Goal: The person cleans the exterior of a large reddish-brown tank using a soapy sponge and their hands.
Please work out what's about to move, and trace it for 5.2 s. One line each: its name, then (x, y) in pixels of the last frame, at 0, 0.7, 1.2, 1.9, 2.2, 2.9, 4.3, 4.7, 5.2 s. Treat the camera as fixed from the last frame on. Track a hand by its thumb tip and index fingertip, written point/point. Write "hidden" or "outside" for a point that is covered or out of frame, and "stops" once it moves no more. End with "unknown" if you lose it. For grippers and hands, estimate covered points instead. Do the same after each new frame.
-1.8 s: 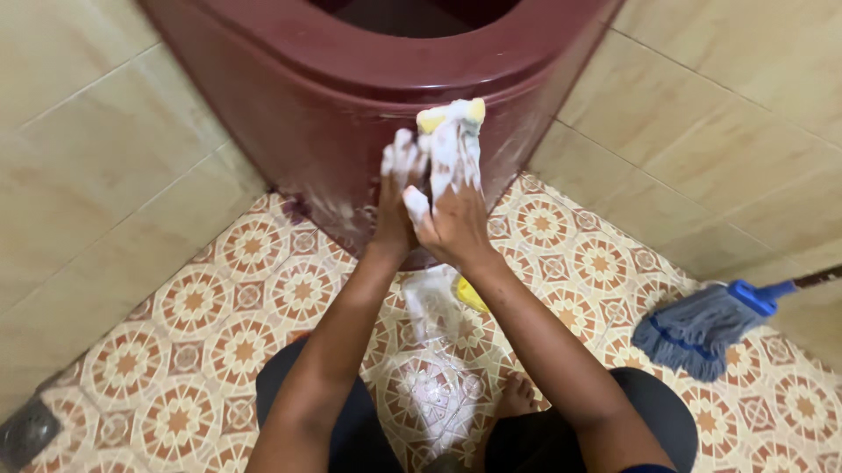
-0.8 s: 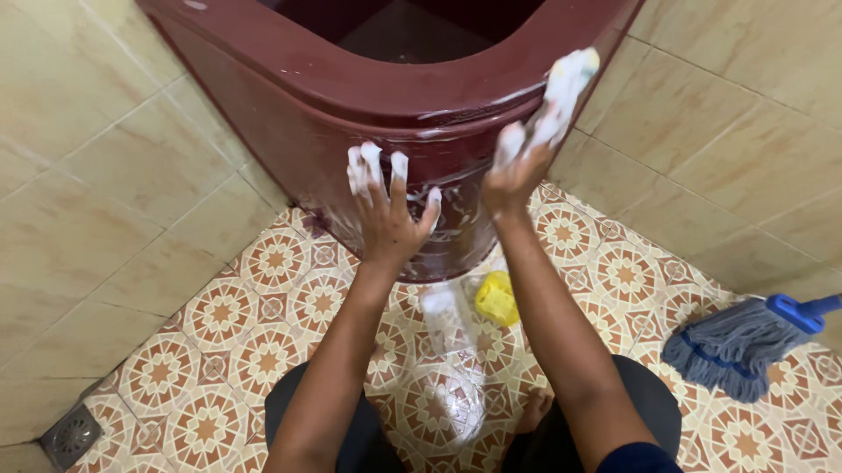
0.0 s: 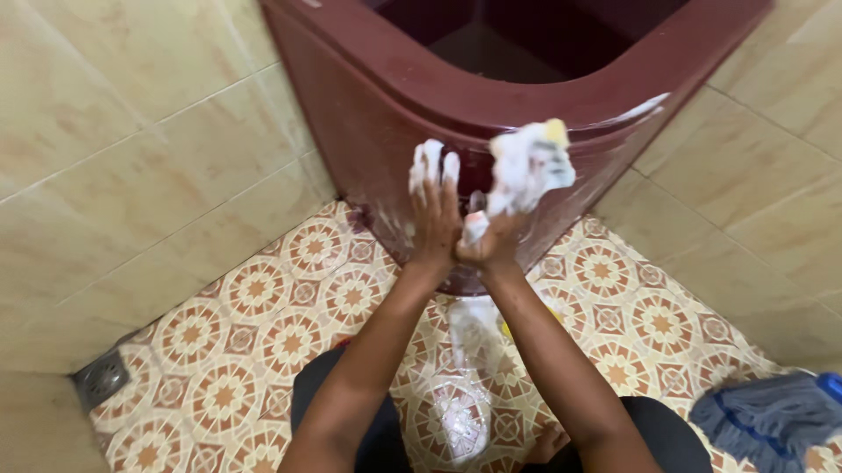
soapy yellow and green sponge: (537, 154) (436, 116) (344, 112) (353, 159) (345, 137) (342, 129) (466, 160) (556, 174) (598, 181)
left hand: (480, 199)/(446, 154) (465, 166)/(430, 137) (361, 133)/(349, 122) (380, 187)/(359, 171) (368, 161)/(358, 148) (359, 150)/(355, 141) (478, 214)/(472, 184) (527, 238)/(536, 204) (515, 234)/(493, 194)
right hand: (477, 210)/(511, 153) (535, 203)/(492, 136) (502, 193)/(470, 144) (455, 201)/(436, 157) (448, 198)/(435, 161) (442, 198)/(432, 165) (483, 212)/(474, 182) (526, 222)/(540, 185) (577, 192)/(574, 186)

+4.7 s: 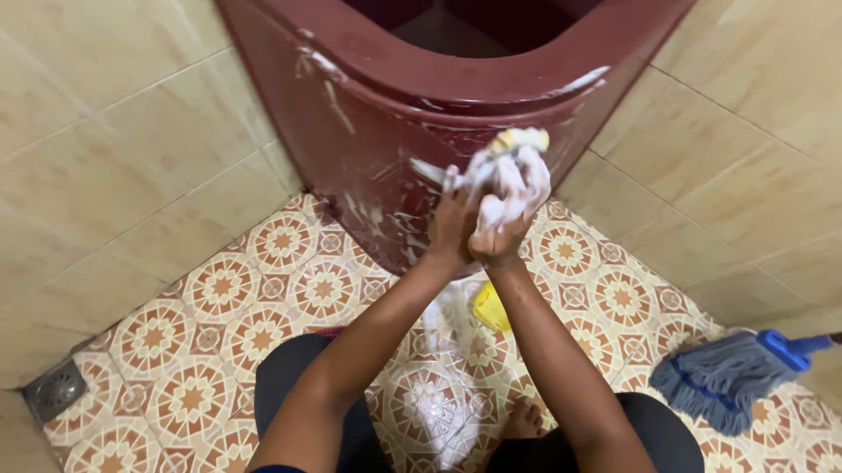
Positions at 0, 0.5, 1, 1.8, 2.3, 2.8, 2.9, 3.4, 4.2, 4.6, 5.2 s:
soapy yellow and green sponge: (516, 151) (559, 159) (553, 174) (525, 224) (565, 171) (578, 154) (574, 162) (572, 153) (543, 186) (564, 149) (549, 164)
left hand: (493, 217)/(500, 183) (483, 215)/(459, 176) (480, 227)/(431, 195) (476, 234)/(434, 215) (472, 238)/(431, 223) (490, 234)/(491, 205) (491, 236)/(491, 207) (486, 237)/(477, 200) (481, 226)/(471, 186) (478, 223)/(466, 183) (474, 221)/(461, 184)
right hand: (488, 197)/(499, 160) (539, 171)/(537, 165) (545, 176)/(546, 171) (521, 216)/(508, 215) (552, 186)/(559, 180) (582, 160)/(576, 153) (573, 171)/(565, 167) (609, 172)/(570, 153) (550, 182)/(543, 177) (553, 163)/(547, 154) (539, 186)/(540, 173)

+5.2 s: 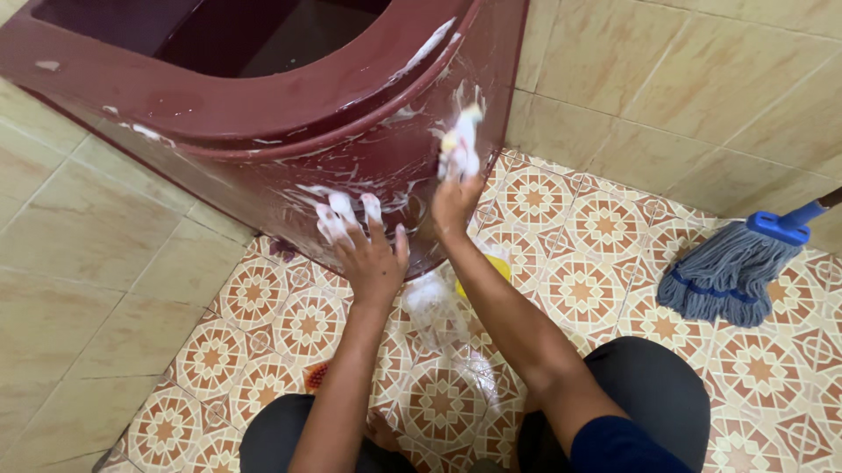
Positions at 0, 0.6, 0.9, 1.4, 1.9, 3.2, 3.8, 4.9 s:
soapy yellow and green sponge: (462, 134) (459, 200) (426, 130) (424, 195) (399, 217) (300, 192) (319, 191) (332, 169)
left hand: (399, 226)/(366, 196) (401, 231)/(365, 201) (397, 240)/(357, 200) (381, 244)/(349, 198) (355, 240)/(324, 201) (344, 215)/(299, 207) (369, 215)/(339, 202) (374, 215)/(354, 193)
right hand: (459, 162)/(457, 146) (445, 202)/(458, 190) (419, 159)/(443, 128) (407, 209)/(431, 189) (382, 229)/(404, 208) (396, 161)/(403, 127) (387, 159)/(411, 112) (391, 158)/(402, 126)

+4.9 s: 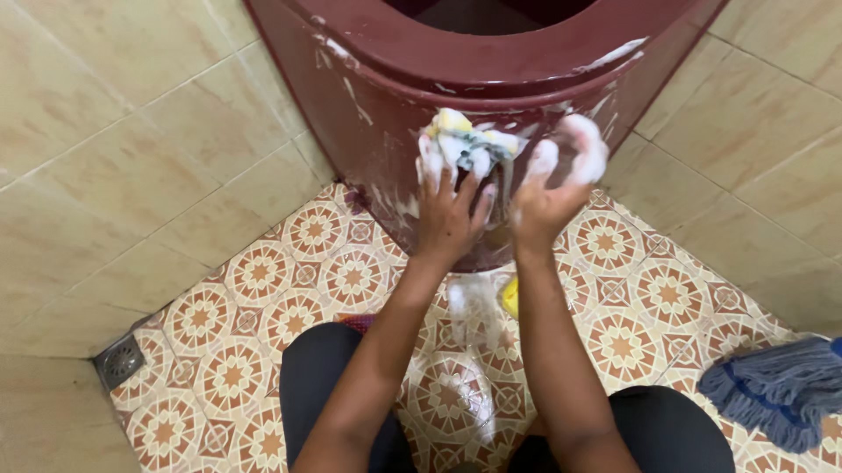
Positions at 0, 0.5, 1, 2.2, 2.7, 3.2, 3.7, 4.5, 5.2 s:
soapy yellow and green sponge: (467, 142) (483, 138) (629, 97) (537, 223) (553, 203) (520, 184) (515, 208) (476, 200) (387, 149)
left hand: (487, 197)/(477, 171) (482, 191)/(459, 156) (481, 207)/(440, 168) (485, 214)/(438, 177) (492, 208)/(448, 166) (482, 208)/(421, 172) (477, 210)/(420, 175) (456, 198)/(425, 170) (390, 157)/(378, 143)
right hand: (546, 148)/(570, 123) (440, 186)/(482, 144) (578, 131)/(611, 122) (534, 221)/(524, 222) (537, 208)/(561, 201) (512, 205)/(538, 191) (512, 220)/(534, 206) (487, 216)/(493, 208) (430, 208)/(425, 196)

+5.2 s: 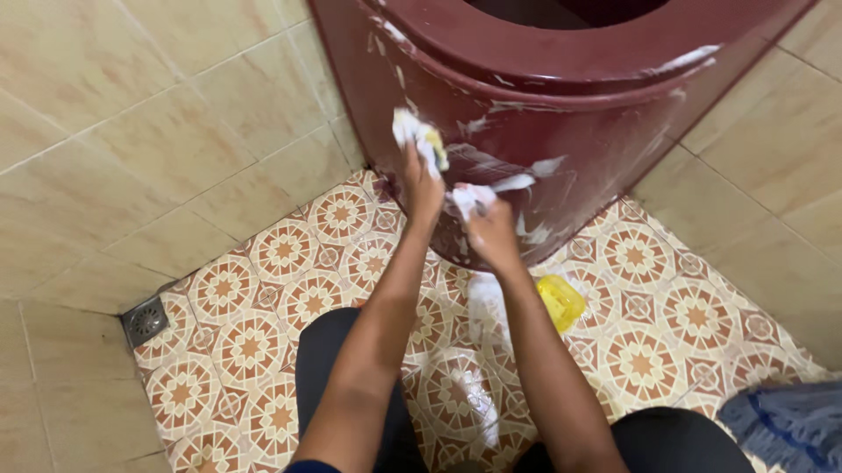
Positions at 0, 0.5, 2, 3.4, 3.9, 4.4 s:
soapy yellow and green sponge: (421, 139) (414, 167) (394, 117) (579, 167) (574, 171) (602, 209)
left hand: (424, 148)/(412, 132) (421, 174)/(416, 172) (400, 135)/(390, 121) (547, 220)/(565, 195) (535, 202)/(519, 169) (525, 218)/(445, 166)
right hand: (462, 203)/(457, 190) (489, 172)/(480, 165) (484, 170)/(475, 166) (650, 161)/(632, 159) (545, 193)/(580, 169) (579, 211)/(585, 202)

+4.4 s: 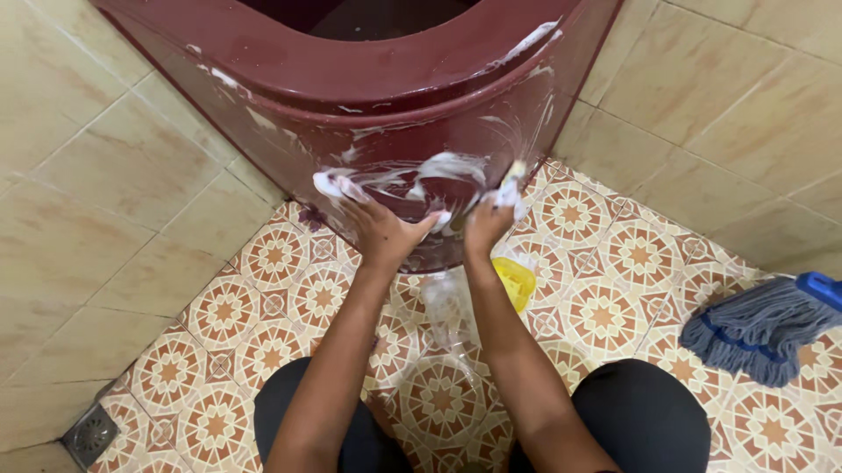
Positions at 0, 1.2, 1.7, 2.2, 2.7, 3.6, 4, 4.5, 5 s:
soapy yellow and green sponge: (510, 185) (522, 168) (533, 136) (509, 194) (523, 155) (519, 150) (466, 161) (408, 177) (335, 211)
left hand: (439, 217)/(346, 191) (438, 222)/(359, 208) (441, 222)/(354, 206) (439, 224)/(355, 214) (437, 231)/(365, 206) (433, 228)/(388, 201) (420, 213)/(372, 190) (411, 228)/(411, 201) (350, 212)/(331, 203)
right hand: (490, 193)/(494, 183) (511, 180)/(514, 165) (528, 151)/(527, 137) (525, 184)/(513, 180) (532, 162)/(523, 153) (502, 159)/(512, 149) (445, 194)/(466, 157) (414, 228)/(419, 179) (356, 220)/(362, 175)

